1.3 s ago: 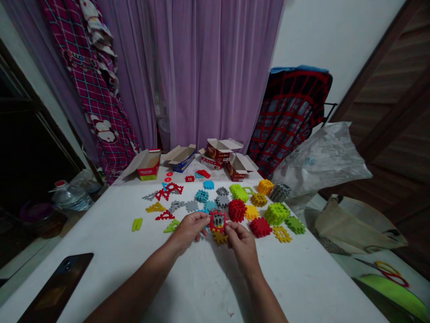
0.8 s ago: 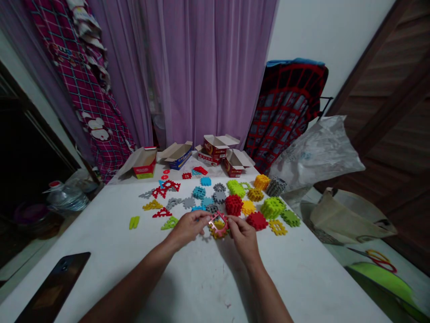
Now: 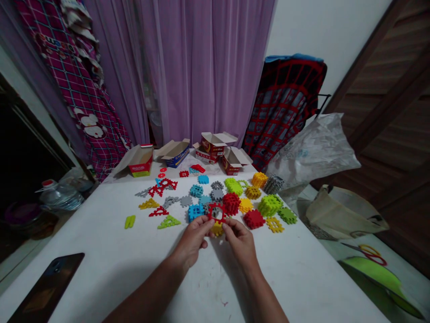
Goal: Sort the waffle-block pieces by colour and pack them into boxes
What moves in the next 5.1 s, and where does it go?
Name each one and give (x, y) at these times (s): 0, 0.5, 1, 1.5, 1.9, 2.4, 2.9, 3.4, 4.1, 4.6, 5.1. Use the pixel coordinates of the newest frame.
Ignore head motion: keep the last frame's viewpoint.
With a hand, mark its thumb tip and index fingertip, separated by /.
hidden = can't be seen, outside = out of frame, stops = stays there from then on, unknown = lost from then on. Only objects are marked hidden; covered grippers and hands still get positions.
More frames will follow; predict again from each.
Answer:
red square frame waffle piece: (216, 214) (232, 205) (232, 198) stops
red square frame waffle piece: (168, 183) (168, 183) (168, 183) (168, 183) (168, 183) (168, 183) (168, 184) (174, 187) (220, 221) (223, 226) (224, 221)
left hand: (217, 220)/(211, 223) (227, 222)/(223, 220) (218, 242)/(216, 241) (217, 243)/(216, 241) (214, 245)/(212, 244) (160, 196)/(162, 194) (166, 189)/(166, 187) (174, 190)/(175, 192) (214, 217)/(209, 224) (217, 217)/(216, 215) (221, 215)/(216, 219)
right hand: (224, 224)/(223, 223) (241, 207)/(239, 212) (240, 198)/(240, 205) (242, 206)/(240, 211) (235, 207)/(235, 214) (220, 231)/(217, 237) (220, 229)/(218, 237) (219, 229)/(217, 236) (231, 220)/(227, 221) (229, 220)/(230, 227) (233, 217)/(230, 220)

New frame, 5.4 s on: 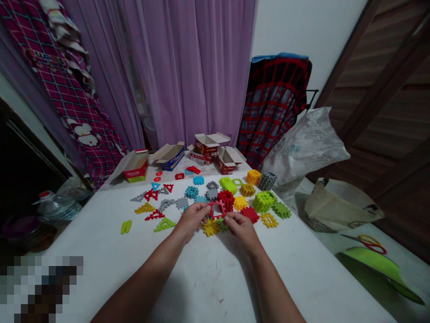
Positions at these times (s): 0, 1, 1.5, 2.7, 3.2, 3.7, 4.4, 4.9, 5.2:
red square frame waffle piece: (217, 210) (226, 196) hidden (225, 197) stops
red triangle waffle piece: (155, 214) (155, 214) (155, 214) (155, 214) (155, 214) (155, 217) (176, 184) (185, 187) (186, 187)
left hand: (213, 206)/(211, 210) (201, 221)/(202, 219) (200, 225)/(201, 223) (144, 209)/(149, 205) (151, 199)/(153, 198) (154, 220)/(156, 219) (174, 189)/(174, 188) (183, 189)/(184, 189) (185, 188)/(186, 187)
right hand: (224, 216)/(224, 222) (229, 198)/(230, 208) unknown

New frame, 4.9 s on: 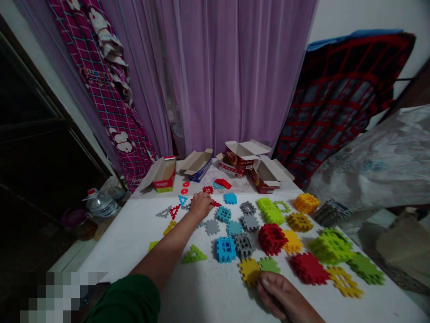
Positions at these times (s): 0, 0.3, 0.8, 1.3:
left hand: (213, 206)/(213, 205) (214, 206)/(215, 204) (194, 205)/(195, 203) (192, 208)/(197, 205)

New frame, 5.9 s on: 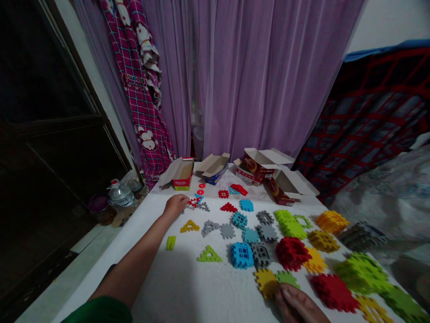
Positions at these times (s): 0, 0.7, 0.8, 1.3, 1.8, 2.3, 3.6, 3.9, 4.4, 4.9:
red triangle waffle piece: (193, 203) (201, 209) (199, 207) (208, 203) (209, 202) (220, 204) (228, 206) stops
grey triangle waffle piece: (210, 227) (210, 227) (210, 227) (210, 227) (210, 227) (210, 227) (211, 225) (211, 226) (212, 225) (214, 219)
left hand: (187, 199)/(188, 201) (201, 206)/(201, 207) (198, 203)/(200, 203) (201, 201)/(204, 200) (204, 207)/(203, 207) (210, 206)/(211, 206) (209, 229)/(207, 226) (207, 235)/(210, 227) (205, 231)/(208, 229) (206, 223)/(208, 218)

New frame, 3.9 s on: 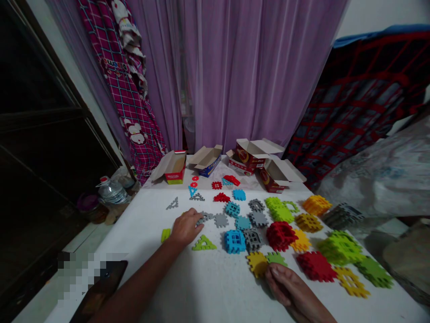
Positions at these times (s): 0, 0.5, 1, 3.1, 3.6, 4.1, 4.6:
grey triangle waffle piece: (173, 204) (173, 204) (173, 204) (183, 202) (205, 208) stops
left hand: (201, 225)/(204, 218) (199, 223)/(202, 220) (200, 215)/(202, 209) (176, 206)/(178, 206) (196, 213)/(197, 213) (197, 213)/(198, 213) (195, 201)/(198, 200)

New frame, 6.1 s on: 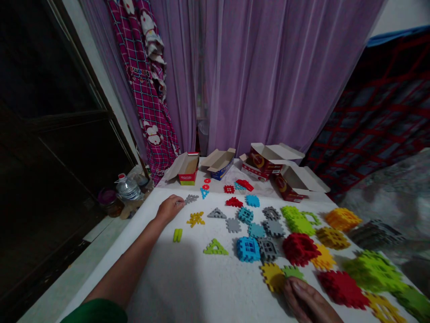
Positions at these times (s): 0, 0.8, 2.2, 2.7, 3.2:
grey triangle waffle piece: (191, 198) (216, 211) stops
blue triangle waffle piece: (204, 193) (204, 193) (204, 193) (197, 197) (194, 200)
left hand: (184, 203)/(185, 203) (208, 215)/(210, 214) (203, 199)/(205, 195) (189, 198)/(190, 198) (190, 205)/(192, 201)

